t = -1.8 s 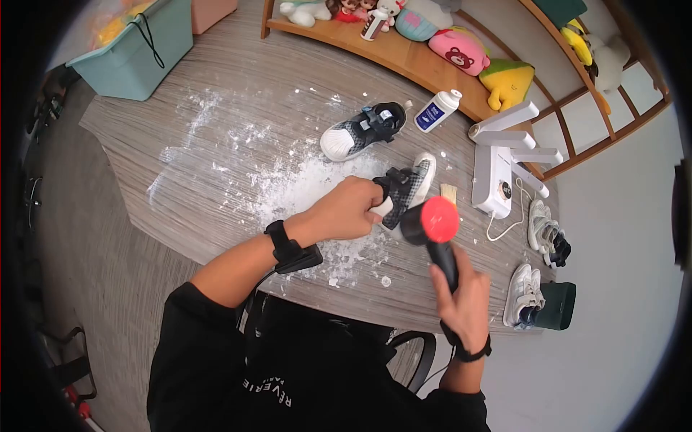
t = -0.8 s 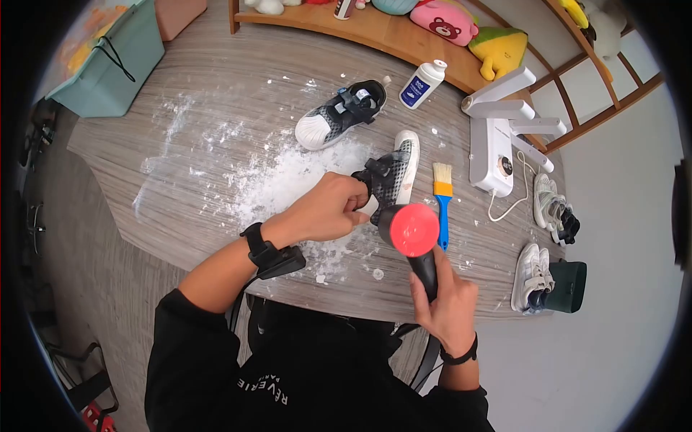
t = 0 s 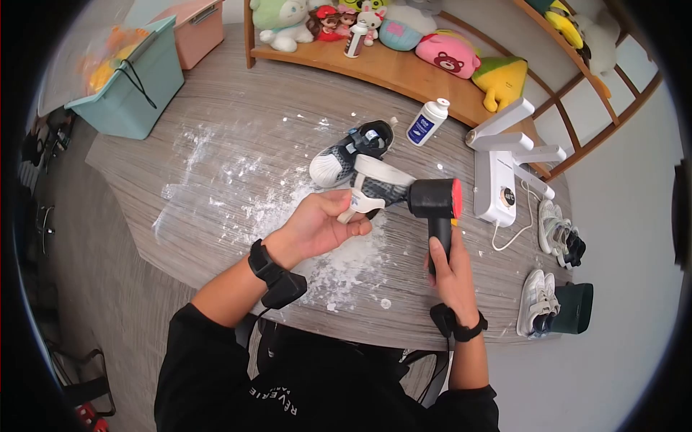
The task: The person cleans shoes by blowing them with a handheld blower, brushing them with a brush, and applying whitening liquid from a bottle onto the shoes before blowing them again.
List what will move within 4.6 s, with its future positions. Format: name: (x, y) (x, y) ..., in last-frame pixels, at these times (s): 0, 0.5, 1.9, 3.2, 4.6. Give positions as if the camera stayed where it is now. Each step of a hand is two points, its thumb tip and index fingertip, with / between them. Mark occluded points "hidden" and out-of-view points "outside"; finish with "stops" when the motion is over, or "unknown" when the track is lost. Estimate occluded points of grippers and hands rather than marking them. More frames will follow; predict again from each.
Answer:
black mesh sneaker with white toe: (381, 186) (384, 196) (392, 216) (397, 189) (398, 266)
black and red handheld blower: (437, 210) (442, 201) (448, 183) (439, 191) (439, 191)
blue-handled paintbrush: (455, 224) (455, 224) (455, 224) (455, 224) (500, 210)
left hand: (349, 193)/(369, 199) (359, 201)/(369, 209) (383, 261)/(375, 249) (412, 170)/(403, 159) (368, 293)/(365, 283)
right hand: (433, 239)/(436, 228) (452, 211)/(438, 221) (455, 203)/(465, 189) (495, 231)/(492, 227) (501, 228)/(502, 220)

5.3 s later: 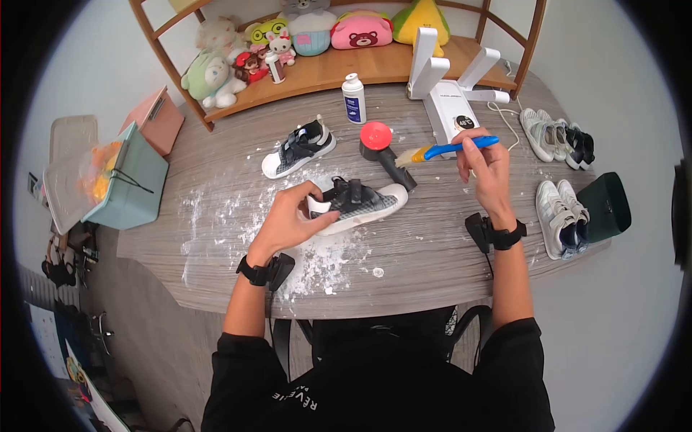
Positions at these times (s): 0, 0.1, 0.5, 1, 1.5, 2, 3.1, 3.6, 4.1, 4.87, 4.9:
black mesh sneaker with white toe: (357, 205) (347, 201) (356, 210) (358, 207) (356, 206) (355, 206) (359, 205) (363, 207) (362, 212) (371, 222) (370, 222)
blue-handled paintbrush: (440, 150) (443, 159) (439, 192) (401, 232) (362, 266) (427, 214) (414, 224) (388, 239) (439, 212) (409, 236) (409, 236)
left hand: (334, 216)/(318, 204) (329, 213)/(312, 203) (338, 228)/(322, 217) (333, 218)/(323, 212) (328, 208)/(322, 208) (325, 207)/(320, 209) (329, 215)/(323, 212) (330, 232)/(325, 216) (331, 242)/(328, 225) (332, 255)/(336, 240) (331, 256)/(336, 240)
right hand: (462, 142)/(455, 145) (465, 153)/(460, 155) (450, 206)/(451, 188) (414, 257)/(416, 230) (387, 285)/(386, 256) (452, 220)/(447, 209) (432, 242)/(430, 224) (405, 268)/(398, 245) (456, 219)/(452, 207) (424, 255)/(421, 233) (427, 255)/(424, 233)

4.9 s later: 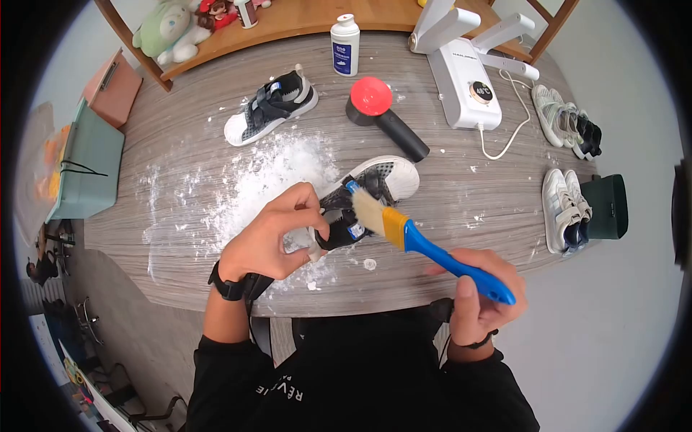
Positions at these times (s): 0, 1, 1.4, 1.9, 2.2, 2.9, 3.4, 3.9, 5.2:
black mesh sneaker with white toe: (361, 203) (371, 224) (365, 228) stops
blue-handled paintbrush: (419, 240) (410, 225) (330, 272) (469, 189) (394, 229) (423, 223) (479, 204) (428, 259) (378, 202)
left hand: (316, 255)/(322, 238) (324, 277)/(333, 264) (257, 193)/(265, 188) (231, 171)/(242, 165) (228, 170)/(239, 162) (234, 170)/(244, 164) (237, 167)/(250, 160) (236, 170)/(246, 163) (268, 171)/(278, 172)
right hand: (448, 277)/(449, 252) (416, 257)/(412, 230) (356, 291)/(346, 272) (508, 182)/(505, 174) (411, 255)/(408, 238) (468, 219)/(463, 204) (507, 210)/(507, 202) (462, 292)/(476, 270) (407, 239)/(413, 219)

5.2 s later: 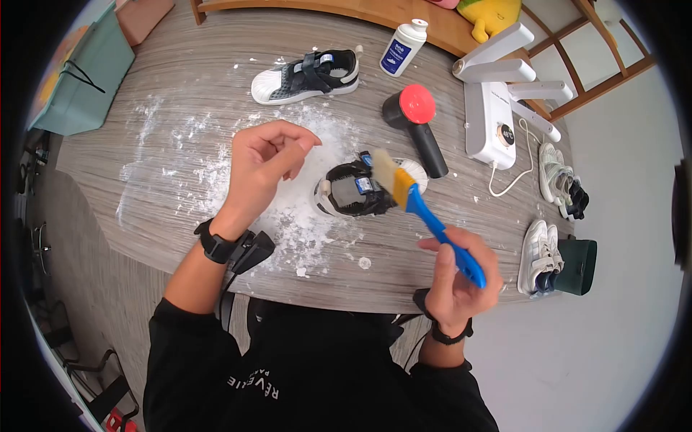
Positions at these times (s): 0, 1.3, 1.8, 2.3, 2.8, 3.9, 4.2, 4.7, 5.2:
black mesh sneaker with white toe: (368, 188) (368, 188) (373, 186) (376, 182) (370, 182) (374, 178) (384, 179) (396, 188) (394, 186)
blue-handled paintbrush: (422, 208) (458, 201) (470, 210) (431, 256) (420, 260) (382, 292) (432, 271) (462, 260) (427, 263)
left hand: (307, 141)/(314, 145) (314, 148)/(322, 151) (333, 209)/(332, 195) (336, 199)/(332, 195) (336, 212)/(334, 209) (345, 229)/(348, 220) (320, 175)/(329, 176) (338, 179)/(343, 169) (329, 207)/(348, 175)
right hand: (440, 249)/(451, 233) (476, 233)/(485, 221) (494, 240)/(503, 229) (468, 285)/(477, 270) (438, 286)/(443, 279) (413, 312)/(416, 306) (443, 301)/(449, 295) (476, 287)/(481, 285) (442, 294)/(447, 278)

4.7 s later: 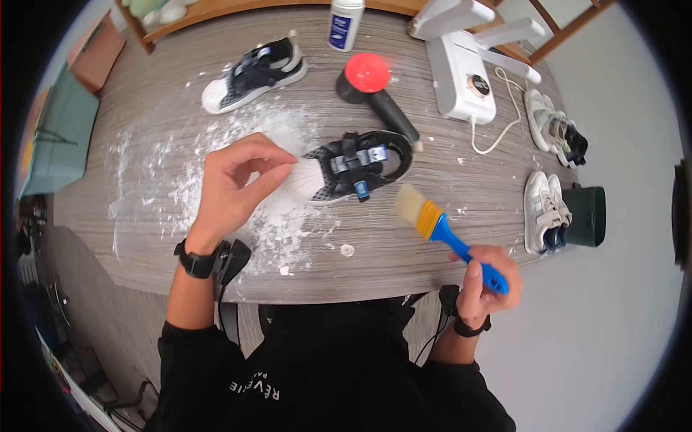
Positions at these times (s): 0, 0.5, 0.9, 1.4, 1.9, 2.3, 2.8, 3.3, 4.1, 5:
black mesh sneaker with white toe: (350, 167) (356, 165) (352, 164) (348, 164) (347, 164) (347, 165) (344, 166) (359, 166) (356, 164) (363, 200)
blue-handled paintbrush: (446, 232) (404, 242) (406, 229) (388, 230) (384, 232) (418, 214) (435, 195) (462, 216) (380, 236) (359, 245)
left hand: (288, 172)/(291, 161) (293, 201)/(304, 164) (289, 202)/(302, 167) (292, 203)/(305, 169) (292, 202)/(305, 171) (291, 202)/(302, 167) (300, 206)/(298, 164) (298, 198)/(309, 155) (313, 193)/(307, 172) (301, 210)/(296, 176)
right hand: (466, 260)/(471, 257) (428, 273)/(430, 256) (413, 272)/(421, 250) (402, 275)/(405, 252) (397, 278)/(397, 257) (432, 256)/(435, 238) (449, 240)/(452, 219) (485, 255)/(492, 229) (402, 256)/(399, 238) (388, 286)/(387, 267)

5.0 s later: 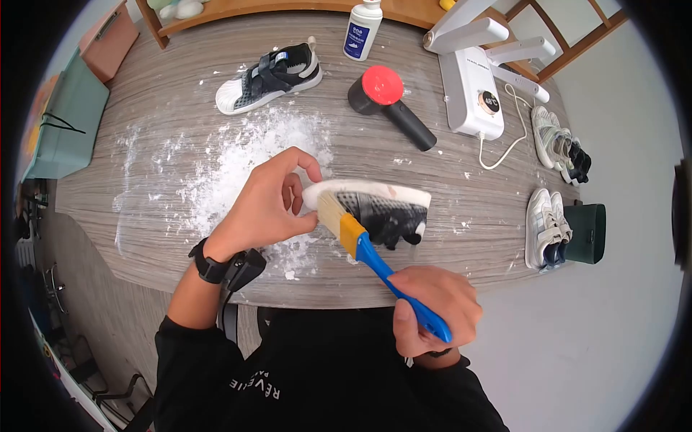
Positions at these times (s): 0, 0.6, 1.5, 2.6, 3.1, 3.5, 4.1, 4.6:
black mesh sneaker with white toe: (373, 211) (366, 210) (368, 200) (361, 214) (360, 219) (365, 210) (366, 211) (373, 210)
blue-handled paintbrush: (371, 255) (467, 234) (485, 224) (428, 203) (367, 148) (458, 187) (429, 205) (466, 198)
left hand: (311, 217)/(309, 183) (313, 216)/(309, 184) (313, 204)/(308, 175) (307, 211)/(311, 206) (308, 213)/(314, 207) (309, 208)/(312, 202) (307, 207)/(308, 196) (308, 203)/(308, 189)
right hand: (396, 295)/(397, 276) (502, 249)/(494, 236) (514, 252)/(509, 237) (412, 179)/(432, 192) (394, 115)/(400, 115) (497, 163)/(490, 167) (441, 174)/(451, 175) (489, 170)/(486, 182)

